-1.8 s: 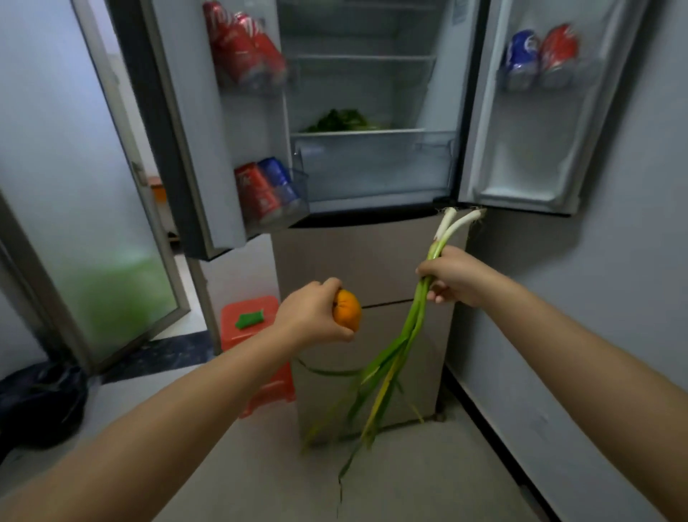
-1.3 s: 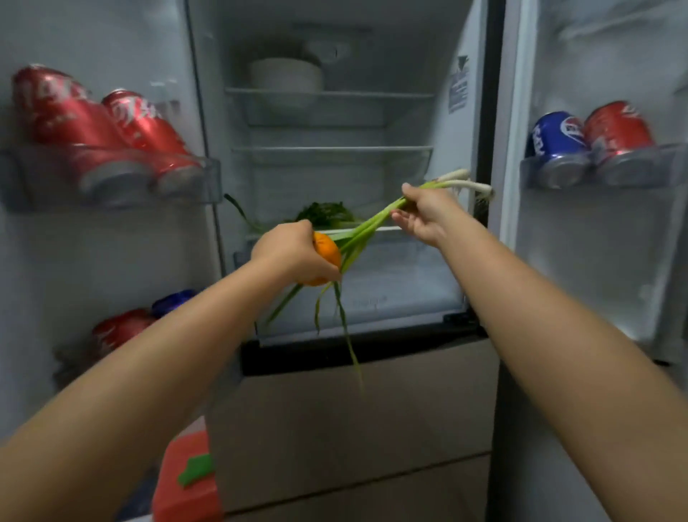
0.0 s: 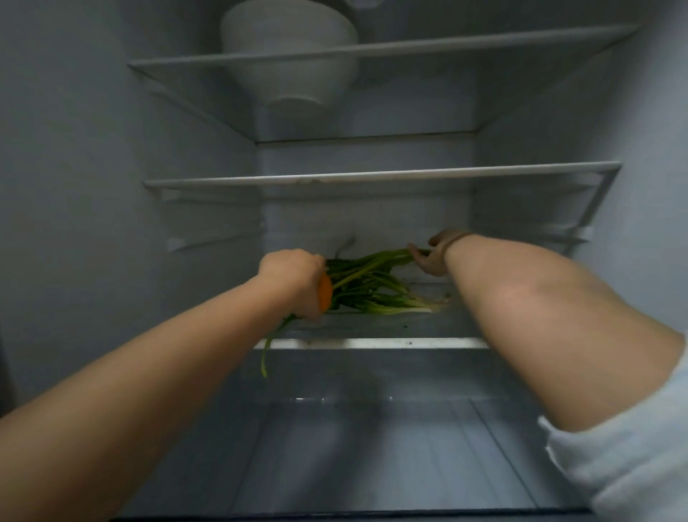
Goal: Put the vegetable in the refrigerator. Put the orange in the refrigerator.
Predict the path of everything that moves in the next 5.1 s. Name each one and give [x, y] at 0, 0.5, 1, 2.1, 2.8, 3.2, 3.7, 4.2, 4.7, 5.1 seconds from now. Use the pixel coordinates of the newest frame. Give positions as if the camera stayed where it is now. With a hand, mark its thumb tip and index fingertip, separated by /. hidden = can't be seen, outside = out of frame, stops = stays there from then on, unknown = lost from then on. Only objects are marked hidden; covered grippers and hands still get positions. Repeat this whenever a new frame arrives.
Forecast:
bunch of green onions: hidden [355, 275] [337, 279] [337, 279] [342, 273] [336, 277] [337, 275] [336, 286] [336, 286] hidden
orange: [321, 292] [284, 317] [260, 296] [253, 424] [253, 424] [253, 424] [253, 424] [253, 424] hidden hidden
left hand: [319, 302]/[315, 272] [295, 339]/[290, 305] [264, 315]/[265, 284] [271, 404]/[256, 386] [278, 314]/[271, 321] [273, 282]/[270, 280] [269, 294]/[267, 291] [189, 327]/[196, 319] unknown

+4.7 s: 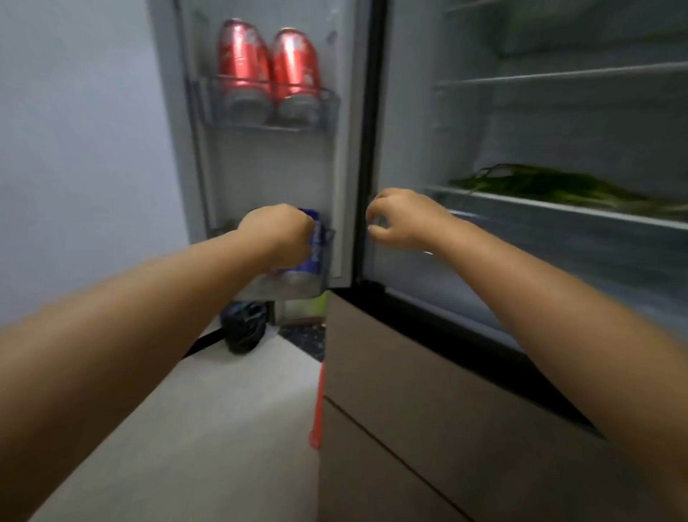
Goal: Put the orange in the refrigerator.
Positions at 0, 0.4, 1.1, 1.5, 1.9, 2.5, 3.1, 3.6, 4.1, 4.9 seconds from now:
left hand: [304, 239]/[297, 239] outside outside outside outside outside outside outside outside outside
right hand: [369, 224]/[367, 221] [19, 368]/[32, 349] outside outside outside outside outside outside outside outside

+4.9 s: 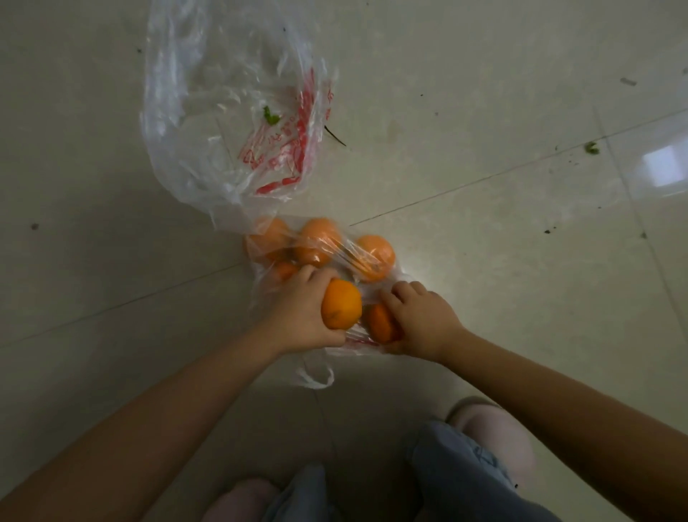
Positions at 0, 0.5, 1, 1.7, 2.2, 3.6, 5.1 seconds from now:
yellowish orange: [340, 303] [312, 301] [332, 296] hidden hidden hidden hidden
deep-colored orange: [383, 322] [395, 312] [418, 281] hidden hidden hidden hidden
left hand: [348, 333]/[343, 270] [325, 332]/[302, 280] [357, 335]/[341, 265] unknown
right hand: [374, 343]/[369, 282] [380, 346]/[373, 281] [407, 313]/[406, 249] unknown

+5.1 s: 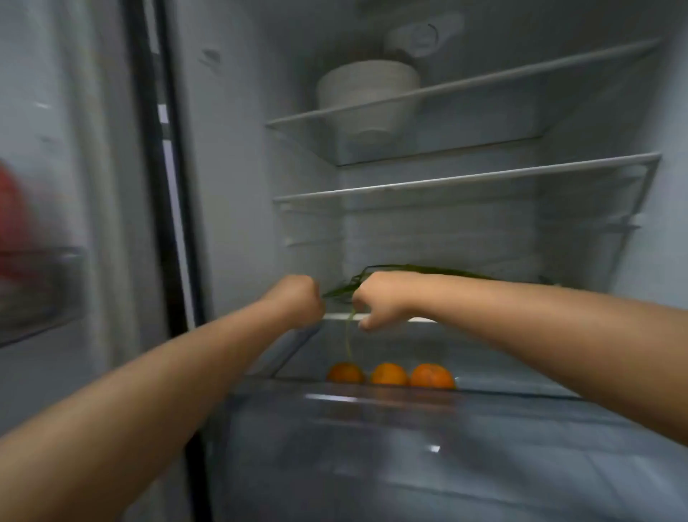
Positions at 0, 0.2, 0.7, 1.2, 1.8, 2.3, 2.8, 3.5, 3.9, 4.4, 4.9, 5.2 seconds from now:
left hand: [319, 304]/[312, 302] [137, 357]/[163, 333] unknown
right hand: [356, 321]/[360, 309] [277, 345]/[287, 332] unknown

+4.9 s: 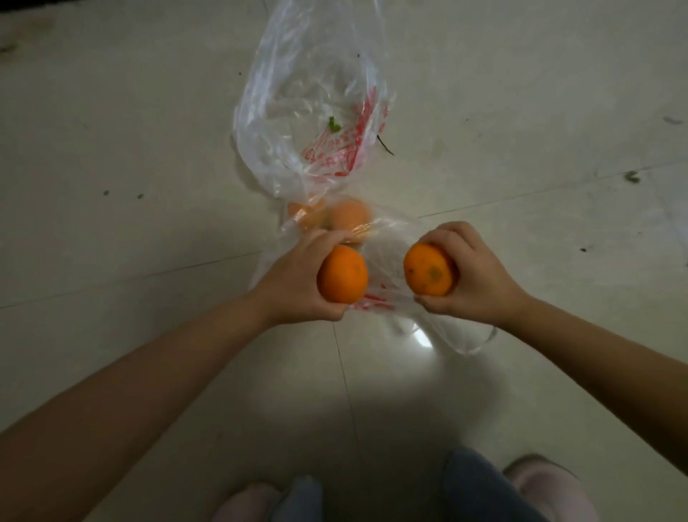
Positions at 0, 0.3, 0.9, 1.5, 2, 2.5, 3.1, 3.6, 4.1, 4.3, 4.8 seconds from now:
orange: [343, 274] [420, 247] hidden hidden hidden hidden hidden hidden hidden hidden hidden
orange with a dark spot: [429, 269] [506, 244] hidden hidden hidden hidden hidden hidden hidden hidden hidden
left hand: [349, 311]/[354, 237] [457, 301]/[412, 211] unknown
right hand: [418, 305]/[416, 243] [498, 280]/[502, 189] unknown

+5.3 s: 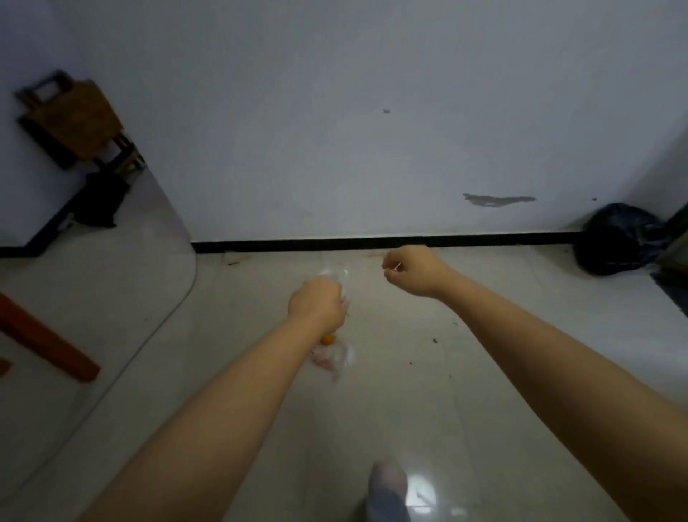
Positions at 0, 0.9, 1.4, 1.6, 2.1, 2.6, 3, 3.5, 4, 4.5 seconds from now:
yellowish orange: hidden [313, 331] [313, 331] [313, 331] [313, 331] [313, 331] [313, 331] [314, 331] [320, 340] [325, 348]
orange: [328, 338] [328, 338] [328, 338] [328, 338] [328, 338] [328, 338] [326, 339] [330, 345] [338, 355] [341, 357]
clear plastic bag with red print: [331, 355] [331, 355] [323, 351] [325, 350] [326, 351] [323, 352] [320, 345] [328, 359] stops
left hand: [339, 300]/[337, 293] [303, 335]/[307, 336] [296, 343]/[293, 345] [305, 329]/[308, 322] [308, 337]/[308, 337] [309, 334]/[308, 338] [300, 331]/[298, 334] [309, 334]/[313, 325] [314, 340]/[316, 339] [324, 351]/[331, 341]
right hand: [387, 270]/[384, 266] [333, 328]/[334, 328] [328, 336]/[330, 336] [330, 330]/[333, 329] [329, 334]/[332, 334] [330, 351]/[333, 354] [323, 336]/[328, 330] [325, 349]/[327, 333] [332, 359]/[336, 343] [334, 361]/[339, 344]

